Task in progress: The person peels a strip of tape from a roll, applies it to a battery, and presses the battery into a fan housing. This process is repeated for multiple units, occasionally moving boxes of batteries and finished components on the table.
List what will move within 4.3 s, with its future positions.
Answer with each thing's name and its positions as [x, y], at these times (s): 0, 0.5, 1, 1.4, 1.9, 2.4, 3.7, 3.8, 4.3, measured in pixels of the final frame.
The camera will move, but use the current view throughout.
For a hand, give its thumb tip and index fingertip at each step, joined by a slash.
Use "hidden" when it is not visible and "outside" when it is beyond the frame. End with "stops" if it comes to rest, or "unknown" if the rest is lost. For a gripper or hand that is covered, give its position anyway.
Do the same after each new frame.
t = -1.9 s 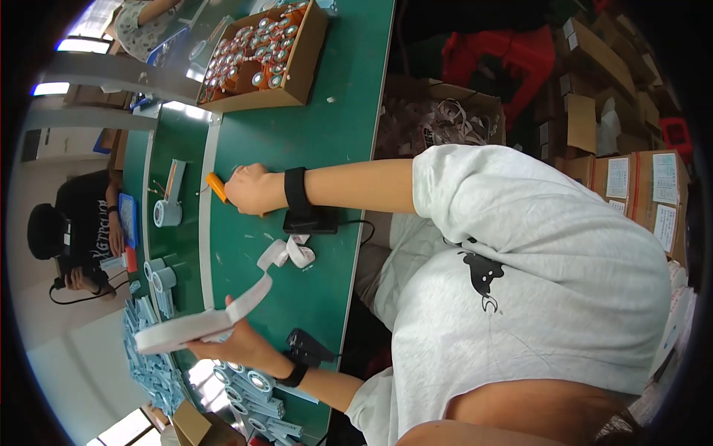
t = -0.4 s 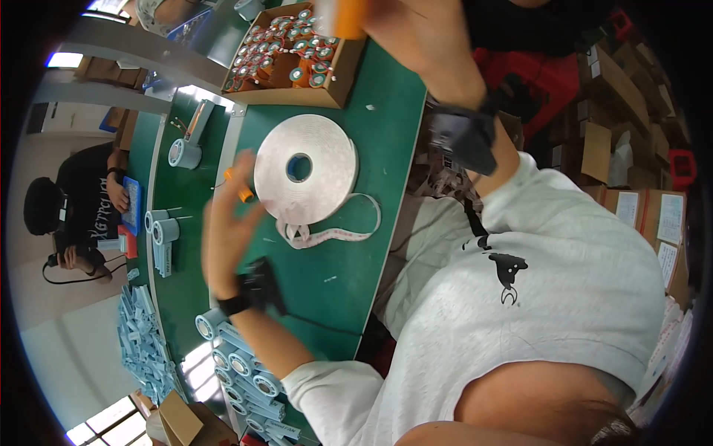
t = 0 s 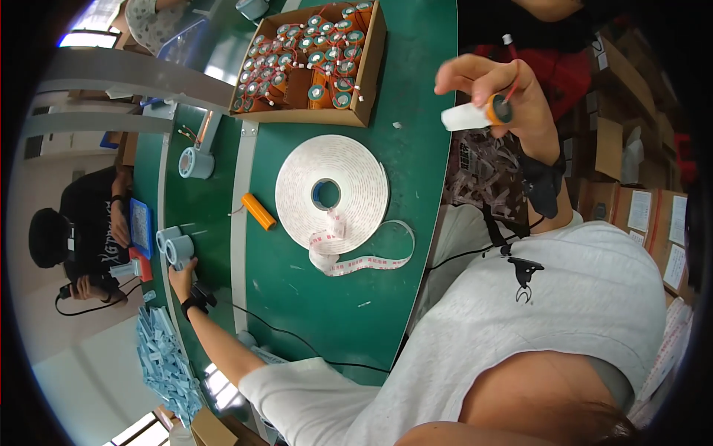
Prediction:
orange battery with wires: [490, 110] [363, 252] [328, 303] [316, 307] hidden hidden hidden hidden hidden
light blue fan housing: [179, 251] [268, 318] [314, 338] [311, 325] [308, 334] [311, 327] [302, 314] [302, 314] [301, 309]
left hand: [197, 261]/[177, 260] [273, 310]/[228, 312] [294, 323]/[265, 307] [306, 310]/[300, 296] [300, 303]/[296, 300] [297, 298]/[293, 300] [296, 294]/[290, 291] [295, 295]/[290, 291] [293, 290]/[286, 284]
right hand: [495, 124]/[482, 98] [374, 260]/[332, 238] [333, 310]/[310, 306] [313, 307]/[305, 303] [328, 291]/[323, 290] [333, 290]/[333, 288] [323, 282]/[320, 279] stops

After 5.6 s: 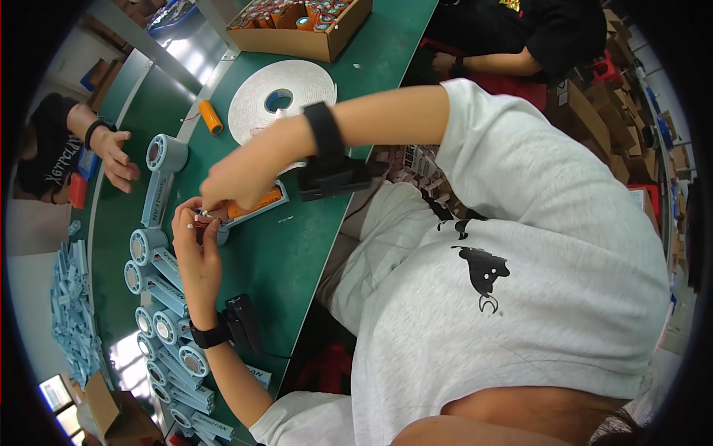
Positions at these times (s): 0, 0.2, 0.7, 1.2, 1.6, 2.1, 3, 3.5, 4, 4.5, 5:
white foam tape roll: [282, 101] [282, 101] [282, 101] [282, 101] [282, 101] [282, 101] [81, 187] [119, 313] [166, 226] [176, 230] [195, 178]
orange battery with wires: [254, 202] [256, 201] [261, 201] [267, 200] [126, 93] hidden hidden hidden hidden hidden hidden
orange battery with wires: [211, 117] [211, 117] [211, 117] [211, 117] [211, 117] [211, 117] [211, 117] [211, 117] [190, 113] [171, 148] [206, 69]
light blue fan housing: [239, 214] [225, 218] [228, 217] [233, 206] [117, 112] [153, 40] stops
left hand: [212, 219]/[205, 206] [210, 221]/[206, 216] [209, 222]/[207, 214] [210, 236]/[198, 205] [113, 145]/[101, 136] [168, 156]/[184, 105] [167, 229]/[112, 200] [144, 336]/[117, 310] [214, 238]/[181, 224] [232, 222]/[194, 233] [235, 188]/[205, 203]
right hand: [240, 210]/[231, 207] [252, 209]/[249, 203] [227, 220]/[228, 212] [245, 213]/[233, 215] [326, 53]/[307, 31] [350, 104]/[377, 109] [417, 186]/[378, 182] [414, 65]/[409, 44] [178, 132]/[191, 129] [148, 166]/[163, 172] [172, 68]/[164, 91]

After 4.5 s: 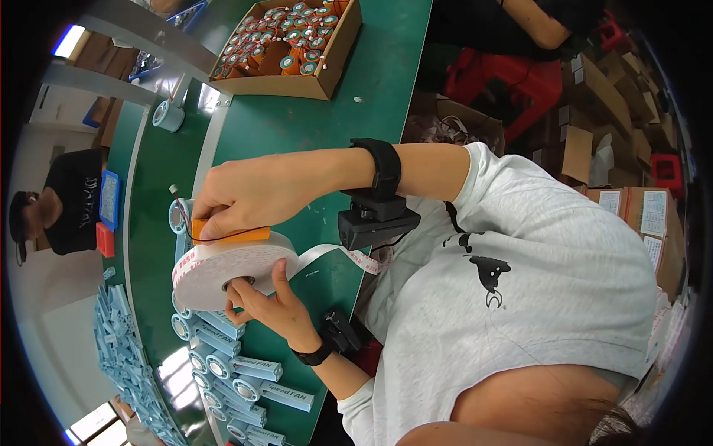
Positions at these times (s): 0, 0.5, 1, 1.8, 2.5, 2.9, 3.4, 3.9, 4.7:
white foam tape roll: [235, 277] [243, 233] [267, 218] [325, 235] [281, 217] stops
orange battery with wires: [231, 232] [240, 156] [256, 112] [261, 127] [401, 237] [354, 290] [417, 146] [336, 309] hidden
light blue fan housing: [267, 391] [267, 391] [267, 391] [267, 391] [267, 391] [267, 391] [288, 332] [286, 323] [276, 355]
left hand: [278, 258]/[245, 271] [277, 232]/[251, 245] [304, 221]/[279, 238] [345, 250]/[319, 257] [260, 394]/[242, 400] [265, 383]/[230, 380] [287, 345]/[253, 337] [284, 331]/[266, 327] [263, 337]/[260, 336]
right hand: [206, 238]/[215, 235] [197, 145]/[193, 163] [223, 87]/[214, 104] [238, 112]/[233, 120] [434, 208]/[374, 206] [368, 274]/[358, 278] [418, 125]/[408, 124] [346, 320]/[322, 329] [284, 321]/[281, 319]

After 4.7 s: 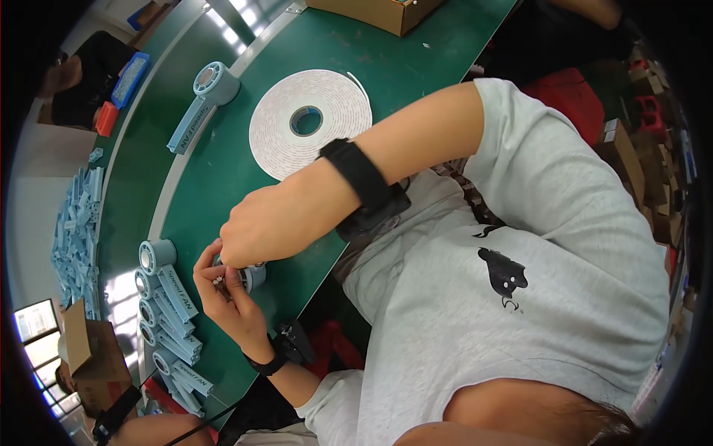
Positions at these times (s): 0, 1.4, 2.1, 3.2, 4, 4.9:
orange battery with wires: hidden hidden hidden hidden [169, 101] outside
light blue fan housing: [247, 277] [243, 246] [240, 235] [245, 241] [165, 113] [205, 12]
left hand: [229, 263]/[226, 261] [262, 265]/[232, 239] [261, 251]/[255, 248] [242, 246]/[238, 244] [163, 137]/[133, 124] [238, 185]/[228, 162]
right hand: [264, 250]/[260, 247] [292, 249]/[285, 242] [299, 233]/[274, 230] [283, 233]/[286, 222] [373, 135]/[382, 123] outside

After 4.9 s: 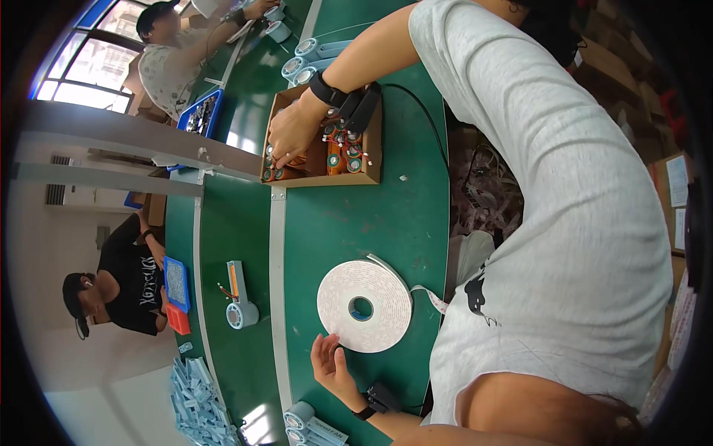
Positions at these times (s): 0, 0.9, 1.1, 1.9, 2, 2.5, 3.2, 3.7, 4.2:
white foam tape roll: [363, 307] [338, 336] [312, 363] [285, 385] [289, 383] [292, 383] [310, 368] [326, 353] [326, 353]
bunch of orange batteries: [290, 163] [311, 231] [325, 232] [326, 246] stops
orange battery with wires: hidden [351, 270] [351, 270] [330, 334] [329, 350] [292, 327] [281, 324] [266, 299] [333, 338]
left hand: [337, 348]/[320, 336] [372, 348]/[337, 342] [345, 363]/[313, 367] [326, 363]/[277, 382] [332, 359]/[281, 377] [334, 362]/[297, 378] [354, 358]/[323, 365] [338, 359]/[309, 348] [305, 407]/[304, 402]
right hand: [284, 170]/[287, 150] [250, 227]/[265, 199] [287, 231]/[292, 208] [335, 377]/[335, 366] [336, 388]/[338, 375] [303, 362]/[300, 342] [272, 337]/[271, 335] [270, 320]/[241, 306] [348, 354]/[315, 348]

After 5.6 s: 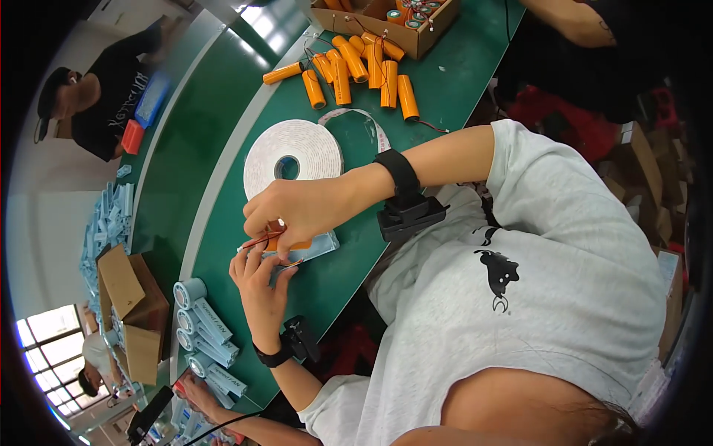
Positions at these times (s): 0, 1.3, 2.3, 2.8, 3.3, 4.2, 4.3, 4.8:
white foam tape roll: [292, 164] [292, 164] [275, 167] [208, 199] [219, 197] [239, 182] [230, 192] [279, 189]
orange battery with wires: [286, 241] [201, 129] [304, 27] [304, 27] [304, 27] hidden hidden hidden
light blue fan housing: [292, 252] [183, 148] [252, 48] stops
orange battery with wires: [283, 72] [283, 72] [354, 120] [335, 136] [319, 105] [293, 112] [285, 112] [359, 62]
left hand: [287, 272]/[278, 260] [179, 176]/[163, 168] [305, 210]/[267, 178] [261, 209]/[205, 202] [271, 207]/[212, 203] [299, 203]/[249, 191] [295, 211]/[244, 202] [195, 287]/[172, 271]
right hand: [285, 258]/[272, 241] [289, 70]/[279, 63] [341, 164]/[331, 132] [346, 184]/[344, 166] [300, 127]/[300, 129] [281, 81]/[265, 92] [290, 64]/[270, 73] [358, 41]/[340, 29]

